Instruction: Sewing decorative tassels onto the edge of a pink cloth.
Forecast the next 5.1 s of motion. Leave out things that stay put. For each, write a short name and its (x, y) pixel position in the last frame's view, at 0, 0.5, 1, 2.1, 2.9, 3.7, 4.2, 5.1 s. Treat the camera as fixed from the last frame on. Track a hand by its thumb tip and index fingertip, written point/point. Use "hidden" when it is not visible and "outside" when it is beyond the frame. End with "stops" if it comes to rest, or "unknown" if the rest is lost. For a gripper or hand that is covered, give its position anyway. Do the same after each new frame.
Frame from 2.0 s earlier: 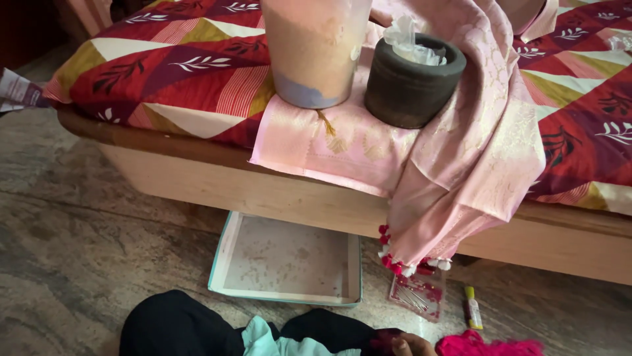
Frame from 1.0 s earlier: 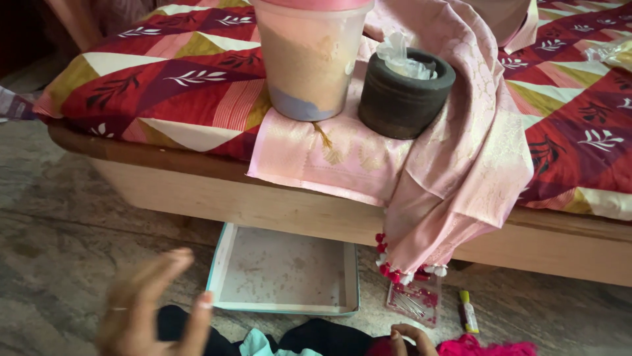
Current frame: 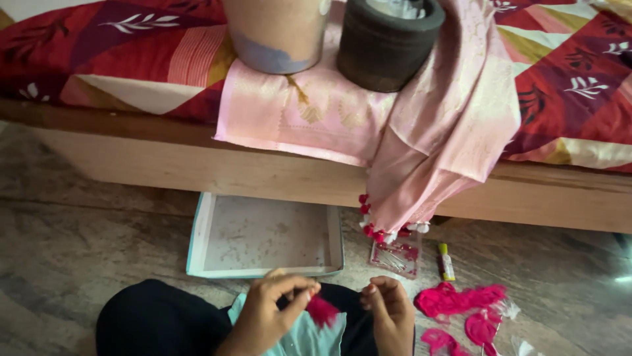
magenta thread bundle with needle: (320, 310) (297, 206) (273, 190) (284, 181) stops
left hand: (311, 295)/(316, 286) (293, 189)/(295, 175) (271, 155)/(276, 150) stops
right hand: (369, 292)/(368, 286) (341, 329)/(349, 331) (338, 332)/(339, 320) (344, 332)/(342, 327) (344, 331)/(344, 326) (345, 329)/(344, 326) (346, 329)/(345, 327) (362, 301)/(370, 301)

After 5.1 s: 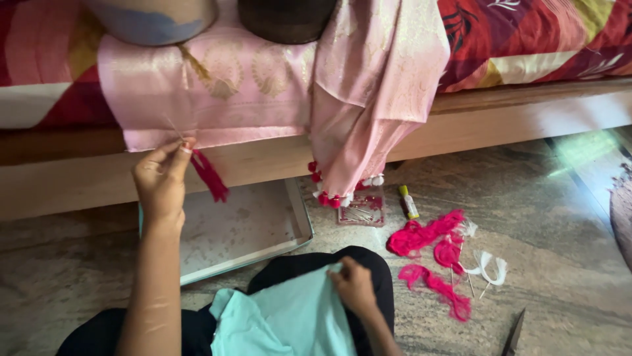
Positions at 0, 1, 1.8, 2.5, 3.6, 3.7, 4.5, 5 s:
magenta thread bundle with needle: (208, 174) hidden (209, 277) (202, 305) (374, 282) (378, 278) (364, 288) (355, 291)
purple comb: hidden hidden (362, 241) (295, 269) (409, 241) (338, 274) (408, 243) (414, 267)
left hand: (187, 146)/(188, 140) (185, 153)/(182, 139) (201, 262)/(206, 258) (197, 285)/(202, 277) (350, 299)/(354, 298) (347, 301)/(351, 299) (329, 308)/(334, 304) (317, 309)/(322, 307)
right hand: (330, 273)/(339, 271) outside (360, 271)/(362, 264) (301, 304)/(297, 292) (402, 285)/(402, 286) (383, 297)/(381, 291) (409, 287)/(409, 287) (421, 301)/(411, 290)

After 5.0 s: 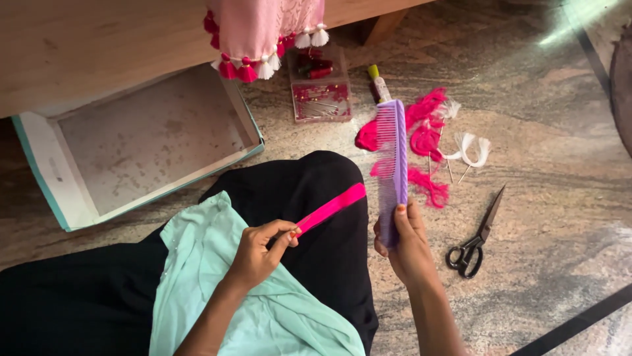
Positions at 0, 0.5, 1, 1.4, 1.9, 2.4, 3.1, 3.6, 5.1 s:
magenta thread bundle with needle: (331, 208) (331, 210) (279, 209) (245, 181) (271, 160) hidden hidden hidden (235, 94)
purple comb: (392, 170) (376, 159) (319, 275) (279, 290) (279, 290) (279, 290) hidden hidden hidden
pink cloth with gold pattern: (265, 25) (265, 25) (265, 25) (265, 25) (265, 25) outside outside outside outside
left hand: (293, 233)/(298, 230) (291, 238)/(297, 235) (250, 200)/(256, 196) (261, 169)/(263, 164) (275, 163)/(277, 149) (218, 113)/(218, 104) (168, 39)/(190, 53) (218, 39)/(223, 35) (205, 38)/(215, 39)
right hand: (402, 205)/(391, 197) (384, 198)/(383, 198) (371, 246)/(366, 244) (310, 155)/(302, 147) (304, 146)/(295, 144) (305, 49)/(334, 39) outside (378, 131)/(379, 128) (225, 53)/(219, 45)

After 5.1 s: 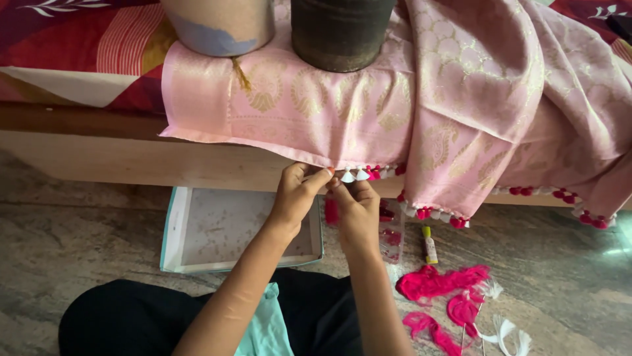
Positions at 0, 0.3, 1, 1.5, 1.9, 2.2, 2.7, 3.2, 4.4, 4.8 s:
magenta thread bundle with needle: (332, 211) (323, 219) (338, 206) (337, 206) (330, 205) (320, 204) (328, 196) (337, 190) (325, 218) (325, 214)
pink cloth with gold pattern: (434, 104) (435, 104) (434, 104) (432, 104) (430, 105) (432, 102) (432, 101) (448, 91) (451, 94) (434, 113)
left hand: (328, 171)/(334, 171) (326, 168)/(332, 168) (328, 168)/(334, 171) (327, 170)/(334, 175) (325, 169)/(331, 172) (325, 167)/(329, 171) (328, 168)/(333, 163) (347, 180)/(347, 159) (331, 176)/(344, 175) (326, 178)/(339, 177)
right hand: (336, 181)/(334, 174) (333, 185)/(331, 182) (339, 183)/(338, 178) (337, 183)/(338, 175) (333, 180)/(331, 172) (335, 176)/(337, 168) (345, 159)/(347, 150) (360, 171)/(360, 163) (351, 153)/(352, 150) (353, 144)/(352, 144)

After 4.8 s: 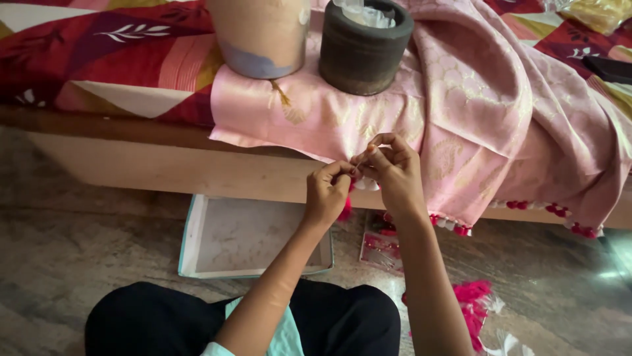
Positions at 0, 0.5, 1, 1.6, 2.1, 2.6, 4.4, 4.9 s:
magenta thread bundle with needle: (346, 205) (358, 169) (378, 126) (381, 126) (357, 227) (344, 190) (339, 213) (345, 198)
left hand: (346, 176)/(357, 175) (347, 168)/(365, 170) (347, 171)/(365, 173) (354, 180)/(362, 174) (347, 182)/(338, 184) (343, 183)/(331, 187) (350, 179)/(351, 190) (350, 179)/(357, 185)
right hand: (371, 147)/(370, 147) (407, 86)/(406, 88) (436, 41)/(438, 39) (446, 44)/(446, 43) (378, 271)/(373, 273) (335, 226)/(331, 231) (350, 193)/(340, 191) (326, 298)/(328, 289)

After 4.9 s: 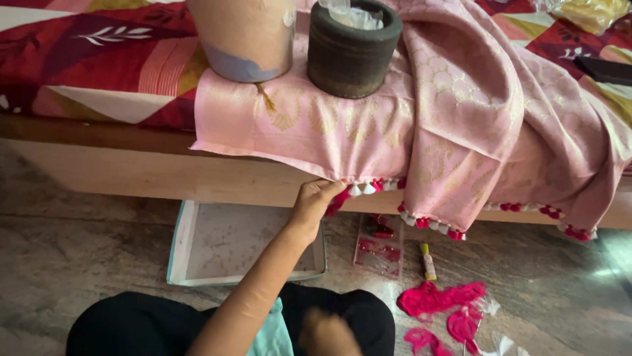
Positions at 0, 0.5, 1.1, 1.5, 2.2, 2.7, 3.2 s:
magenta thread bundle with needle: (337, 203) (336, 215) (329, 222) (330, 209) (334, 209) (332, 220) (332, 216)
purple comb: hidden hidden (402, 218) (399, 215) (402, 249) (399, 243) hidden
left hand: (342, 183)/(349, 189) (338, 182)/(346, 189) (337, 179)/(343, 185) (337, 181)/(343, 186) (342, 186)/(345, 192) (341, 188)/(347, 190) (341, 201)/(346, 204)

